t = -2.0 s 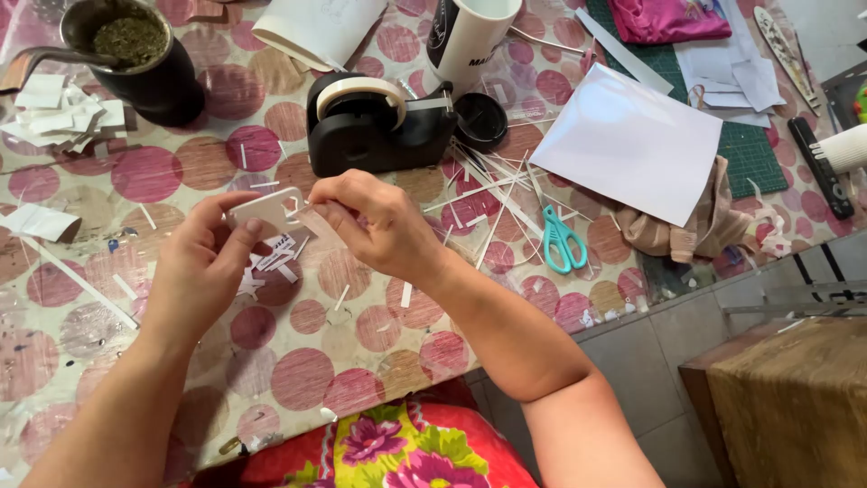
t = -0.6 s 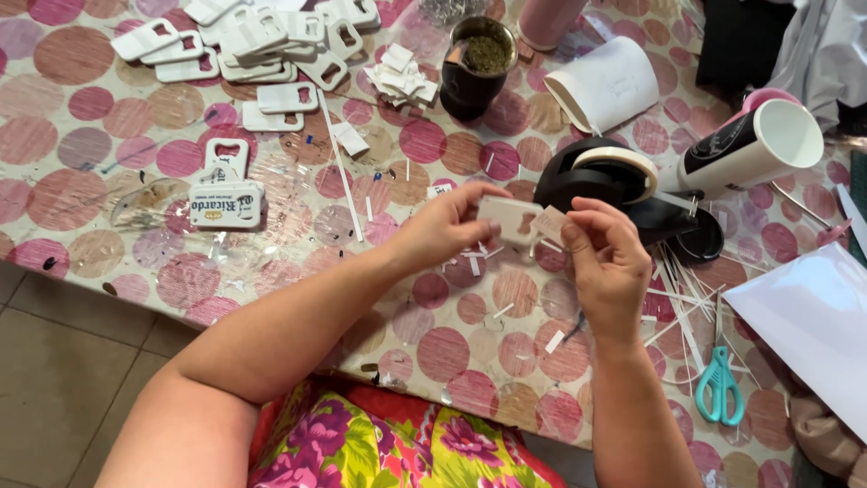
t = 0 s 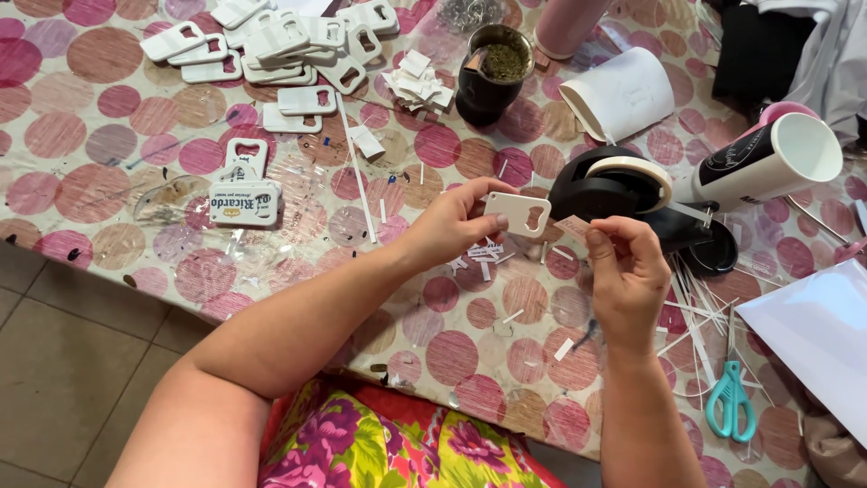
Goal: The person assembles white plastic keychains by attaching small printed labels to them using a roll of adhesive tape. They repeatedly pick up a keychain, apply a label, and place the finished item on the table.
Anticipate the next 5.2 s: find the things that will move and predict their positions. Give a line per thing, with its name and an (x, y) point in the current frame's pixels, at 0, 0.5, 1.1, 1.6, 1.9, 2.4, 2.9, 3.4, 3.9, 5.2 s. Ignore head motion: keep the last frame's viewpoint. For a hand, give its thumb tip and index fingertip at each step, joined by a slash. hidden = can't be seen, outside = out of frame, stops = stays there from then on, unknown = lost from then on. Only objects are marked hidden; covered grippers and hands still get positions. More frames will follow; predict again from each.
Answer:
white bottle-opener keychain: (518, 214) (493, 237) (491, 240) (491, 240) (491, 240) (491, 240) (494, 245) (541, 256) (530, 244) (536, 246)
small printed paper label: (576, 228) (573, 230) (581, 230) (580, 233) (581, 232) (582, 229) (572, 231) (588, 227) (543, 219) (529, 248)
white bottle-opener keychain: hidden hidden (280, 32) (239, 1) (265, 23) (295, 35) hidden hidden hidden hidden
left hand: (504, 221)/(516, 191) (493, 252)/(499, 216) (254, 46)/(278, 4) (228, 29)/outside (269, 54)/(248, 11) (288, 65)/(284, 16) (477, 253)/(487, 228) (532, 244)/(523, 248) (521, 238)/(512, 237) (520, 268)/(536, 227)
right hand: (592, 228)/(595, 226) (589, 227)/(593, 224) (599, 233)/(606, 228) (599, 238)/(606, 232) (599, 236)/(607, 231) (604, 232)/(607, 229) (589, 232)/(591, 226) (607, 228)/(607, 222) (549, 257)/(548, 238) (543, 248)/(549, 242)

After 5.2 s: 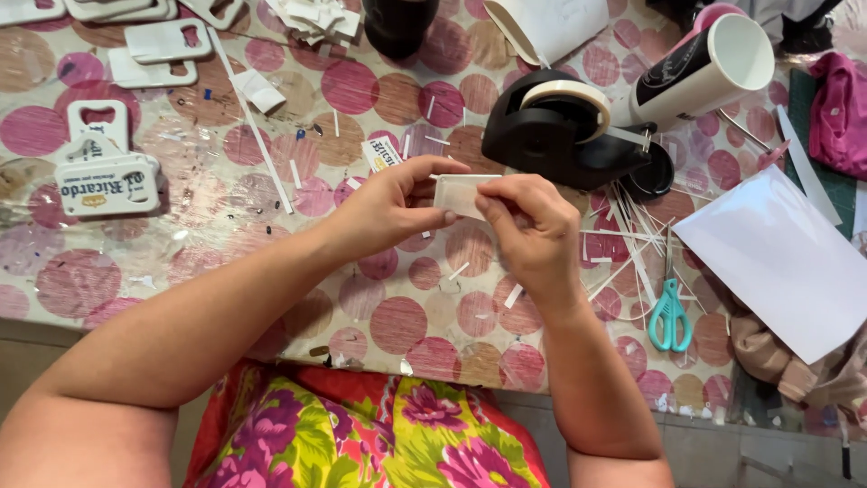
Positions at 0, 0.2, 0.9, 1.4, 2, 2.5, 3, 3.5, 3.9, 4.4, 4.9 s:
white bottle-opener keychain: (469, 192) (468, 194) (464, 191) (465, 193) (470, 191) (470, 191) (470, 190) (470, 192) (471, 196) (472, 199) (523, 187)
left hand: (455, 219)/(468, 170) (457, 217)/(469, 175) (447, 197)/(461, 163) (448, 194)/(463, 164) (452, 217)/(468, 157) (447, 198)/(469, 158) (447, 195)/(469, 155) (448, 196)/(469, 155) (447, 188)/(469, 166) (455, 205)/(462, 189) (504, 183)/(507, 180)
right hand: (476, 194)/(481, 186) (472, 195)/(478, 184) (471, 206)/(501, 164) (470, 209)/(500, 171) (475, 206)/(504, 169) (475, 207)/(504, 170) (475, 206)/(503, 169) (484, 199)/(505, 166) (476, 201)/(501, 168) (472, 202)/(493, 172) (645, 112)/(645, 106)

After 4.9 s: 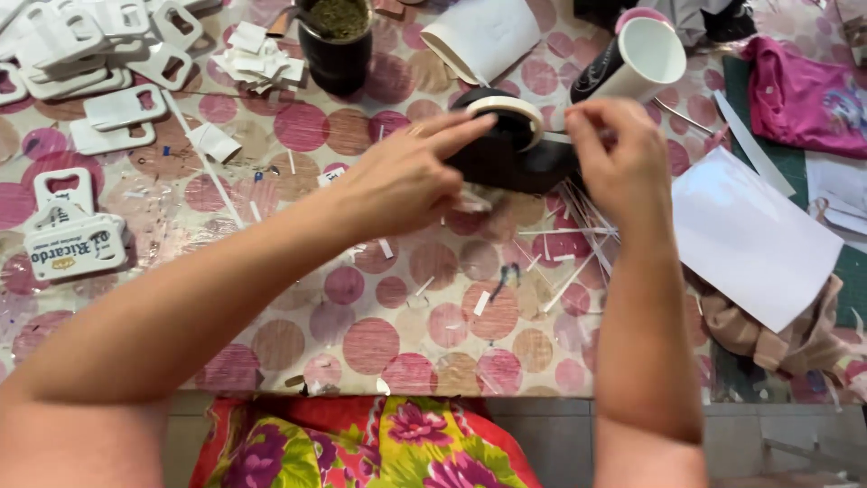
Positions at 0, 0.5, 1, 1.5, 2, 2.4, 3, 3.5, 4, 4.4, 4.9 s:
white bottle-opener keychain: (467, 201) hidden hidden hidden (498, 179) (461, 187) (461, 187) (459, 186) (460, 186) (460, 186) (449, 187)
small printed paper label: hidden hidden hidden hidden (484, 179) (447, 194) (447, 194) (445, 193) (446, 192) (446, 193) (436, 190)
short strip of tape: hidden (576, 134) (572, 138) (568, 150) (562, 170) (463, 182) (466, 189) (460, 181) (464, 185) (464, 185) (451, 188)
left hand: (452, 199)/(454, 196) (496, 184)/(507, 159) (523, 176)/(521, 163) (545, 157)/(529, 161) (487, 186)/(484, 179) (453, 202)/(454, 201) (452, 203)/(453, 197) (451, 202)/(452, 197) (450, 201)/(452, 198) (450, 201)/(453, 197) (444, 197)/(444, 200)
right hand: (569, 118)/(569, 113) (605, 133)/(606, 135) (591, 142)/(590, 147) (614, 142)/(606, 150) (566, 190)/(601, 143) (467, 199)/(495, 199) (470, 199)/(496, 204) (469, 199)/(497, 202) (466, 197)/(494, 201) (467, 198)/(494, 203) (457, 209)/(488, 208)

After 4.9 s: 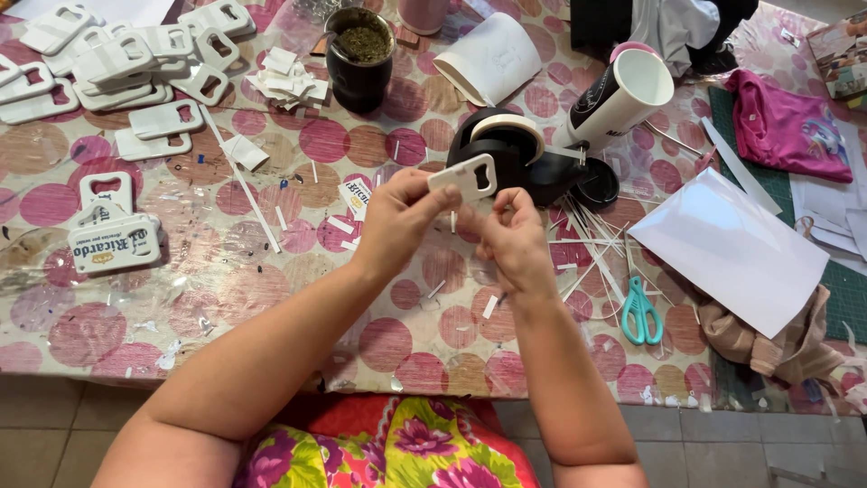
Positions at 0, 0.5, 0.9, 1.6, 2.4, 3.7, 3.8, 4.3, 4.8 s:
white bottle-opener keychain: (462, 180) (460, 197) (450, 206) (280, 171) (71, 128) (91, 134) stops
small printed paper label: (451, 183) (448, 199) (443, 204) (269, 171) (55, 130) (79, 136) stops
white bottle-opener keychain: (114, 243) (114, 243) (114, 243) (114, 243) (114, 243) (142, 233) (154, 230) (241, 205) (445, 185)
small printed paper label: hidden hidden hidden (384, 225) (384, 225) (385, 211) (385, 214) (406, 184) (495, 185)
left hand: (457, 190)/(457, 194) (453, 202)/(452, 206) (460, 213)/(461, 210) (298, 128)/(305, 129) (69, 131)/(51, 136) (139, 271)/(125, 223) (150, 270)/(144, 217) (221, 227)/(232, 215) (426, 199)/(433, 162)
right hand: (467, 204)/(496, 204) (466, 218)/(457, 213) (464, 225)/(459, 187) (504, 196)/(501, 184) (493, 213)/(496, 190) (396, 221)/(388, 195) (394, 221)/(390, 202) (417, 193)/(418, 189) (511, 182)/(523, 153)

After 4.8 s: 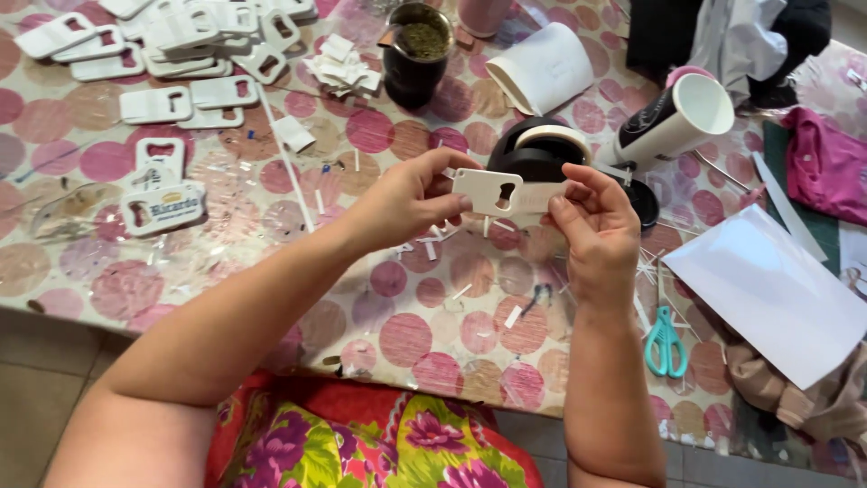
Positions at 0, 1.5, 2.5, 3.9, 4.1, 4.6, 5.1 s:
white bottle-opener keychain: (488, 192) (468, 211) (471, 216) stops
small printed paper label: (539, 198) (491, 209) (466, 216) stops
left hand: (468, 204)/(480, 167) (456, 232)/(473, 183) (461, 230)/(478, 196) (459, 229)/(477, 196) (459, 228)/(478, 196) (457, 228)/(475, 193) (452, 210)/(474, 186)
right hand: (555, 197)/(572, 169) (510, 209)/(517, 197) (479, 222)/(493, 208) (480, 225)/(505, 194) (481, 224)/(506, 193) (503, 209)/(511, 190) (479, 224)/(504, 190)

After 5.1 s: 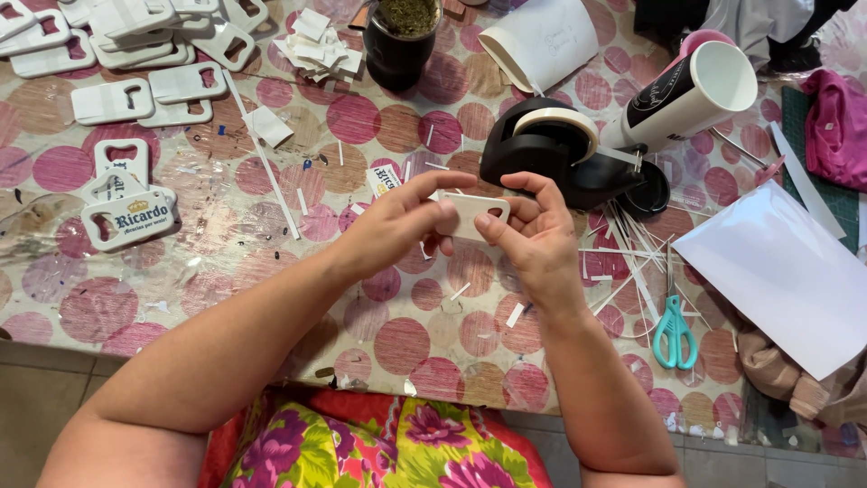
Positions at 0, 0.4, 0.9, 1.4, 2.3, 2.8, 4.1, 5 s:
white bottle-opener keychain: (473, 217) (473, 218) (540, 185) (517, 206) (538, 180) (519, 189) (455, 293) (383, 203)
small printed paper label: (463, 216) (462, 215) hidden hidden (523, 177) (504, 193) (445, 289) hidden
short strip of tape: hidden hidden hidden (635, 149) (629, 194) (519, 191) hidden hidden
left hand: (448, 207)/(471, 178) (461, 221)/(475, 196) (543, 175)/(541, 181) (563, 167)/(591, 159) (528, 186)/(528, 182) (510, 207)/(514, 202) (462, 288)/(445, 295) (389, 208)/(380, 231)
right hand: (477, 220)/(504, 181) (475, 221)/(502, 183) (619, 132)/(620, 125) (660, 150)/(660, 158) (632, 205)/(642, 183) (515, 202)/(516, 201) (456, 318)/(466, 285) (403, 214)/(408, 203)

